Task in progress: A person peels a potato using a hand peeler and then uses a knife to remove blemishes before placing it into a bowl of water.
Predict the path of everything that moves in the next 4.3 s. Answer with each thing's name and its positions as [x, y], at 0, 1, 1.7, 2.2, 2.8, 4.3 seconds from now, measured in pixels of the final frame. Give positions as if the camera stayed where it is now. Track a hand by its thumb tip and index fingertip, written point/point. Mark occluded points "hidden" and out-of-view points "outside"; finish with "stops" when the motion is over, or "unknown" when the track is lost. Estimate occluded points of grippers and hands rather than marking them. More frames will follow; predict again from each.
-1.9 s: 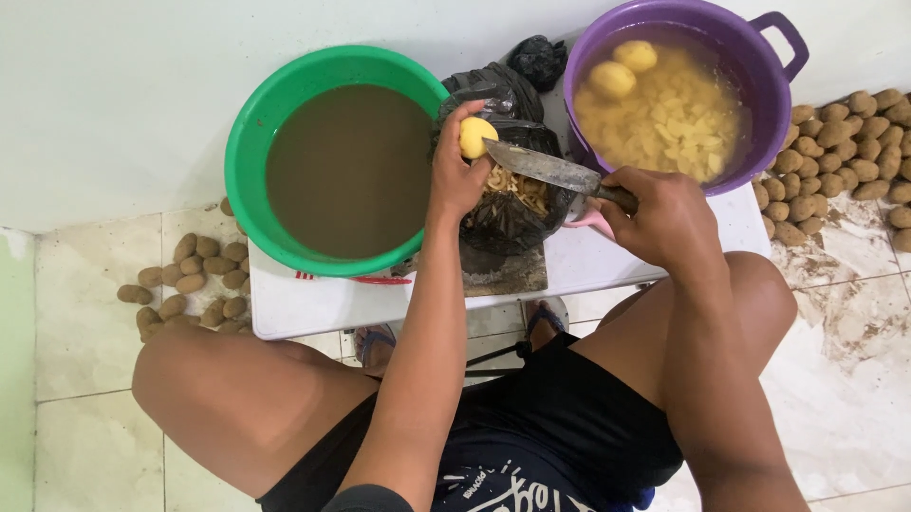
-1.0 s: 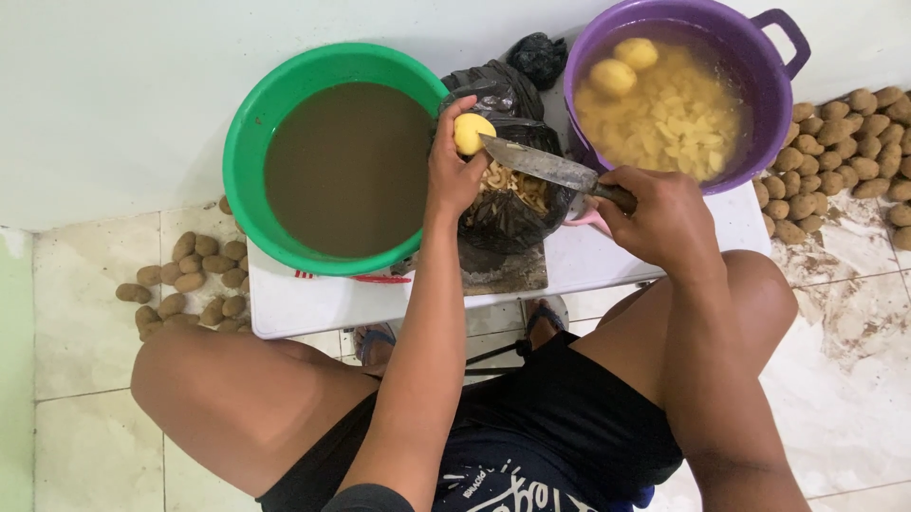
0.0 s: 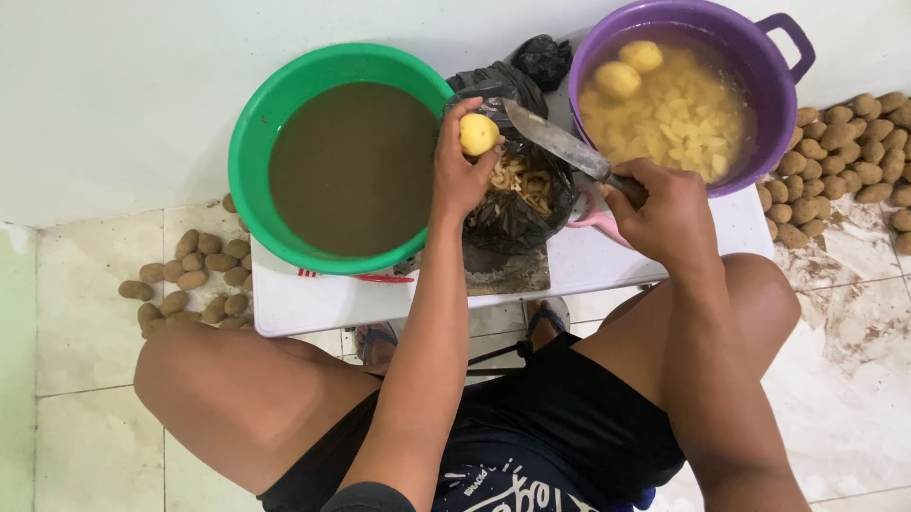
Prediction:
kitchen knife with dark handle: [574, 151] [567, 173] [565, 179] [562, 173] [572, 154] [558, 175]
left hand: [487, 144]/[473, 95] [488, 147]/[487, 105] [483, 148]/[490, 107] [487, 146]/[489, 102] [493, 140]/[486, 105] [492, 139]/[482, 98]
right hand: [608, 189]/[615, 175] [606, 208]/[603, 180] [598, 212]/[592, 184] [598, 209]/[595, 180] [608, 193]/[610, 165] [588, 205]/[592, 180]

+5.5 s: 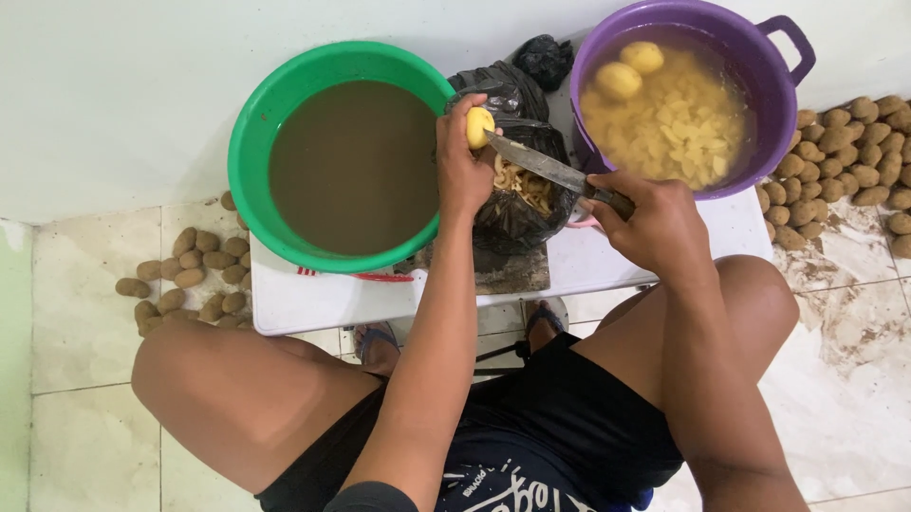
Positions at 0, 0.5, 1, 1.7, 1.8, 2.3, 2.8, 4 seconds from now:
kitchen knife with dark handle: [561, 174] [571, 156] [559, 173] [563, 169] [560, 173] [558, 176] [555, 174] [550, 177]

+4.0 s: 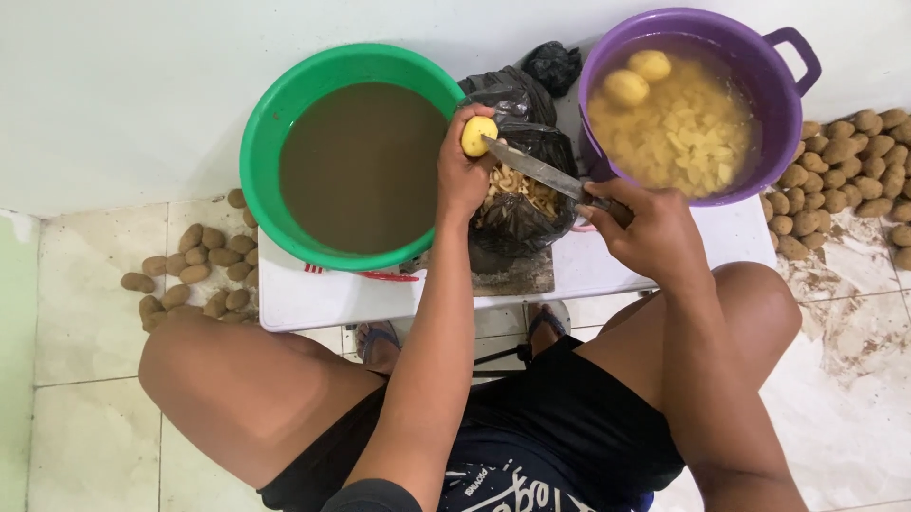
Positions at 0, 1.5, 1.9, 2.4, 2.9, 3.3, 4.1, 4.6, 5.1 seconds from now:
peeled potato with dark spots: [478, 135] [481, 137] [477, 133] [500, 127] [500, 130] [501, 135] [518, 112] [641, 105] [631, 113]
kitchen knife with dark handle: [558, 181] [560, 179] [585, 139] [563, 160] [558, 157] [551, 162] [634, 114] [729, 99] [713, 112]
left hand: [503, 139]/[492, 112] [501, 145]/[496, 113] [502, 136]/[474, 113] [514, 141]/[494, 101] [515, 147]/[491, 115] [521, 151]/[498, 118] [533, 123]/[505, 89] [626, 120]/[644, 90] [597, 121]/[618, 95]
right hand: [591, 213]/[589, 193] [594, 209]/[590, 189] [608, 186]/[610, 169] [585, 193]/[574, 178] [577, 182]/[564, 183] [571, 188]/[558, 187] [635, 160]/[652, 141] [716, 130]/[715, 137] [709, 137]/[703, 150]

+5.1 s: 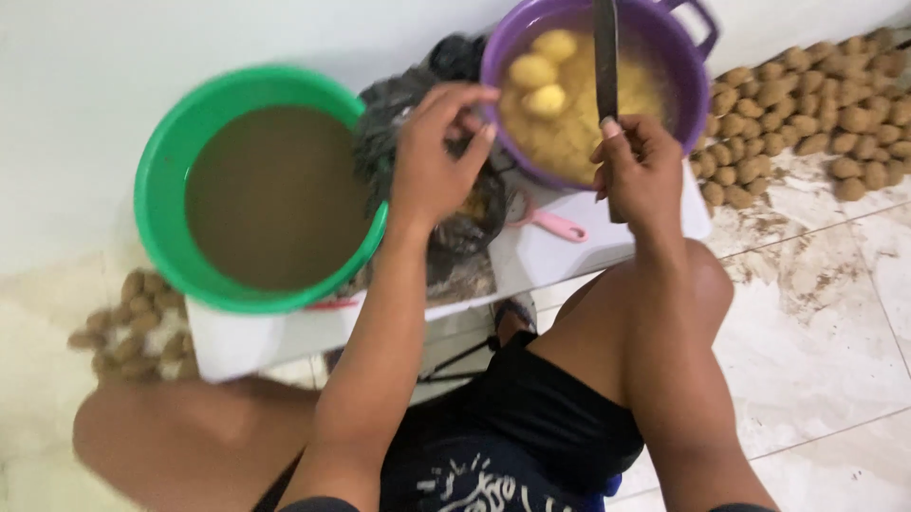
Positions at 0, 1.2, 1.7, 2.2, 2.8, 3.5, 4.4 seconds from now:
kitchen knife with dark handle: [608, 97] [488, 247] [531, 229] [472, 215] [465, 214] [465, 213] [486, 215]
black plastic bag of peels: [420, 171] [416, 159] [437, 155] [425, 146] [428, 144] [441, 149] [433, 123]
left hand: [485, 128]/[498, 99] [413, 202]/[418, 191] [392, 123]/[390, 121] [348, 88]/[343, 91] [348, 129]/[326, 100] [397, 155]/[386, 125] [434, 147]/[439, 109]
right hand: [608, 124]/[606, 137] [504, 265]/[490, 244] [571, 257]/[546, 231] [496, 239]/[480, 218] [499, 241]/[489, 220] [500, 238]/[489, 219] [514, 236]/[504, 218]

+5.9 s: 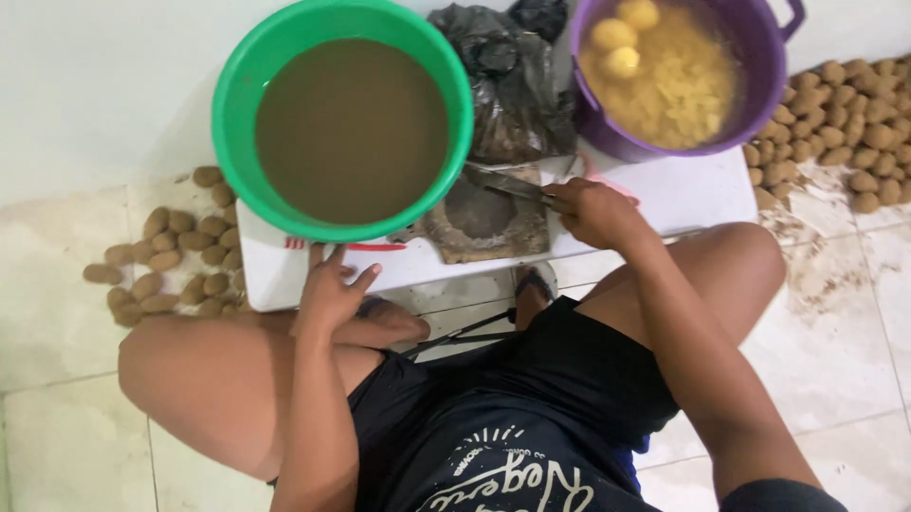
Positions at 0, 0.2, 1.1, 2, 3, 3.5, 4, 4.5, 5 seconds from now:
kitchen knife with dark handle: [524, 189] [528, 190] [553, 191] [550, 197] stops
smooth peeled potato: [636, 14] [636, 14] [636, 14] [669, 11] [653, 52] [667, 50] [648, 42] [644, 59] [643, 45]
left hand: [382, 267]/[346, 242] [384, 271]/[351, 245] [609, 16]/[616, 28] [665, 44]/outside [638, 84]/[660, 28] [657, 75]/[658, 40] [638, 71]/[654, 21] [636, 89]/[647, 54] [641, 73]/[641, 40]
right hand: [562, 218]/[546, 190] [569, 219]/[549, 198] [584, 215]/[571, 201] [573, 220]/[560, 194] [581, 214]/[563, 191] [573, 213]/[564, 196] [577, 211]/[564, 194] [575, 212]/[564, 192] [570, 217]/[562, 198]

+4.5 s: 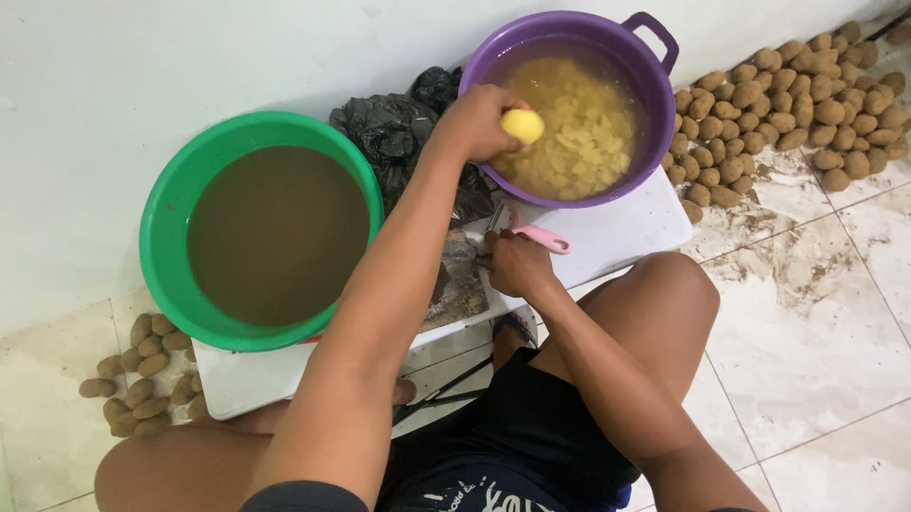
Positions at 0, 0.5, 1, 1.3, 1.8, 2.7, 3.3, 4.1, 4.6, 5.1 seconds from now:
kitchen knife with dark handle: [483, 257] [482, 260] [482, 261] [482, 261] [482, 264] [483, 278] [432, 310] [425, 306] stops
smooth peeled potato: [522, 125] [519, 112] [514, 111] [521, 112] [534, 119] [408, 286] [413, 299] stops
left hand: [525, 152]/[529, 117] [527, 135]/[521, 105] [508, 129]/[517, 89] [520, 133]/[526, 89] [532, 145]/[535, 99] [418, 304]/[393, 271] [421, 312]/[402, 285] [410, 309]/[400, 287] stops
right hand: [505, 268]/[493, 249] [504, 272]/[495, 253] [505, 270]/[493, 252] [505, 270]/[493, 254] [490, 271]/[497, 260] [502, 319]/[506, 295] [442, 350]/[452, 323] [436, 354]/[446, 324] stops

